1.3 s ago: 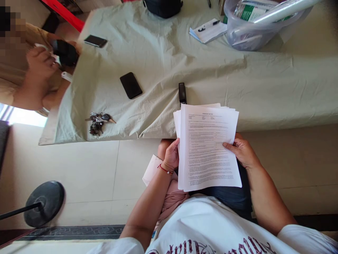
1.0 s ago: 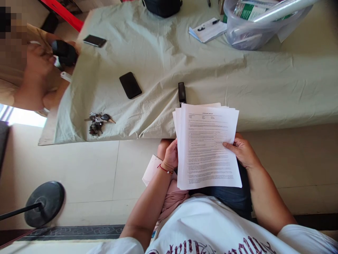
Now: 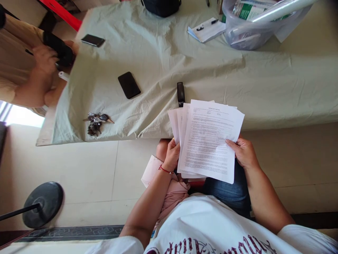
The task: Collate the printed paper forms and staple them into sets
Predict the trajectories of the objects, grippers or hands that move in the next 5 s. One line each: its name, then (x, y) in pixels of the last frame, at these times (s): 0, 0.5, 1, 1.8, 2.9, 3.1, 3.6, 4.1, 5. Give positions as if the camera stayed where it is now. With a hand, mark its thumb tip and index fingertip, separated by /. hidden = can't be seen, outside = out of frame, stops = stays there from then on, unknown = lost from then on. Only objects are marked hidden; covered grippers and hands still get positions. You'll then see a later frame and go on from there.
stack of printed paper forms: (208, 141) (214, 138) (227, 136) (214, 139) (209, 139) (211, 137) (216, 135) (213, 138) (209, 140)
left hand: (188, 142)/(184, 140) (186, 140)/(184, 137) (185, 141)/(182, 137) (187, 142)/(185, 138) (182, 136)/(185, 138) (181, 136)/(184, 137) stops
right hand: (224, 140)/(223, 138) (231, 139)/(228, 135) (241, 138)/(234, 136) (229, 138)/(229, 133) (225, 140)/(225, 138) (227, 140)/(227, 136) (232, 139)/(232, 134) (228, 140)/(228, 137) (225, 142)/(225, 138)

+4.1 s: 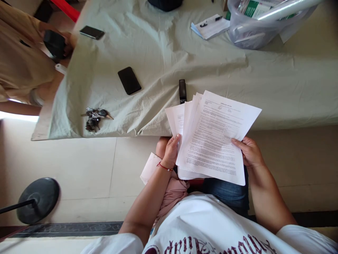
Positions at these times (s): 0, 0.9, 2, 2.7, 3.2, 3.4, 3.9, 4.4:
stack of printed paper forms: (214, 137) (210, 138) (210, 139) (210, 145) (211, 144) (210, 143) (210, 142) (216, 143)
left hand: (182, 133)/(184, 134) (181, 132)/(186, 136) (179, 132)/(186, 133) (181, 133)/(186, 136) (182, 135)/(184, 139) (186, 141)/(187, 142) (186, 140)/(181, 145) unknown

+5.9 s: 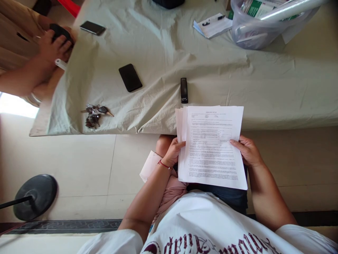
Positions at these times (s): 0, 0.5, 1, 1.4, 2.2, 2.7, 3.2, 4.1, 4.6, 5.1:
stack of printed paper forms: (212, 146) (218, 142) (220, 142) (215, 144) (205, 145) (205, 145) (209, 147) (208, 154) (210, 160) (213, 157)
left hand: (190, 142)/(189, 139) (188, 141)/(188, 138) (186, 141)/(186, 139) (186, 139)/(185, 140) (188, 140)/(192, 138) (191, 143)/(193, 141) (193, 145)/(196, 142) (193, 142)/(195, 139) (194, 144)/(196, 142) (191, 137)/(191, 139)
right hand: (229, 140)/(227, 137) (239, 135)/(237, 132) (240, 135)/(235, 132) (235, 136)/(232, 132) (223, 138)/(221, 138) (227, 136)/(231, 125) (224, 131)/(223, 128) (196, 118)/(193, 116) (188, 126)/(186, 128) (198, 122)/(198, 127)

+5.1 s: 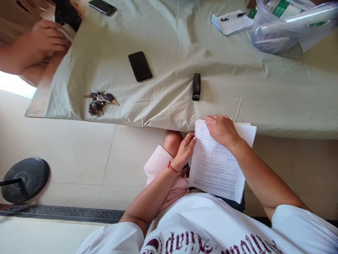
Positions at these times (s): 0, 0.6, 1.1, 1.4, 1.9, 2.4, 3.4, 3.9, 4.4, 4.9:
stack of printed paper forms: (220, 159) (219, 160) (219, 160) (218, 159) (219, 160) (220, 161) (217, 157) (215, 157) (214, 157) (212, 154)
left hand: (200, 136)/(198, 138) (199, 135)/(198, 142) (198, 135)/(200, 141) (199, 136)/(197, 142) (198, 135)/(199, 143) (198, 136)/(201, 143) (192, 130)/(193, 136) (201, 140)/(200, 139) (197, 137)/(200, 139) (194, 134)/(195, 136)
right hand: (208, 122)/(206, 127) (201, 123)/(200, 128) (200, 126)/(194, 120) (199, 127)/(192, 124) (197, 129)/(189, 124) (198, 129)/(193, 124) (228, 138)/(229, 132) (222, 142)/(219, 138) (225, 143)/(219, 144) (227, 147)/(221, 147)

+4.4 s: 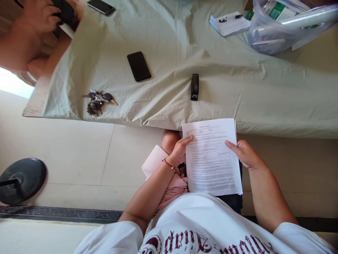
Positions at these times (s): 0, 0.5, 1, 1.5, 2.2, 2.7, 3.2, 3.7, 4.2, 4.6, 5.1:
stack of printed paper forms: (212, 156) (210, 153) (210, 150) (206, 147) (209, 151) (209, 153) (213, 151) (213, 151) (213, 152) (213, 143) (214, 133)
left hand: (195, 136)/(198, 138) (192, 133)/(193, 136) (193, 140)/(194, 141) (195, 143)/(195, 143) (194, 145)/(198, 149) (190, 138)/(193, 142) (194, 141)/(193, 146) (194, 141)/(193, 146) (194, 132)/(191, 138) (193, 128)/(190, 136) (192, 120)/(190, 125)
right hand: (223, 141)/(217, 143) (225, 146)/(219, 146) (228, 143)/(220, 142) (225, 146)/(220, 149) (231, 136)/(226, 137) (233, 136)/(228, 141) (236, 137)/(233, 142) (236, 136)/(234, 144) (235, 137)/(234, 144) (232, 125)/(232, 132) (227, 114)/(228, 118)

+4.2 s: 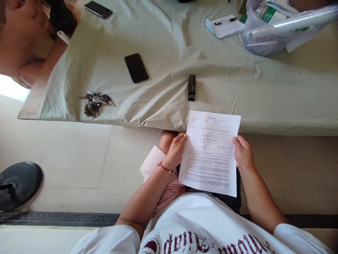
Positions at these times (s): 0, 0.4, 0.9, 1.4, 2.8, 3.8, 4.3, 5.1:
stack of printed paper forms: (211, 152) (211, 142) (211, 132) (214, 129) (211, 131) (212, 137) (221, 101) (208, 83)
left hand: (191, 132)/(188, 138) (190, 127)/(188, 135) (190, 120)/(187, 125) (193, 119)/(191, 126) (191, 122)/(191, 127) (197, 128)/(192, 135) (196, 98)/(197, 105) (192, 79)/(193, 86)
right hand: (232, 136)/(231, 143) (229, 124)/(229, 131) (224, 114)/(225, 118) (228, 112)/(229, 115) (197, 100)/(186, 93) (232, 114)/(230, 114) (237, 83)/(240, 82) (220, 79)/(223, 77)

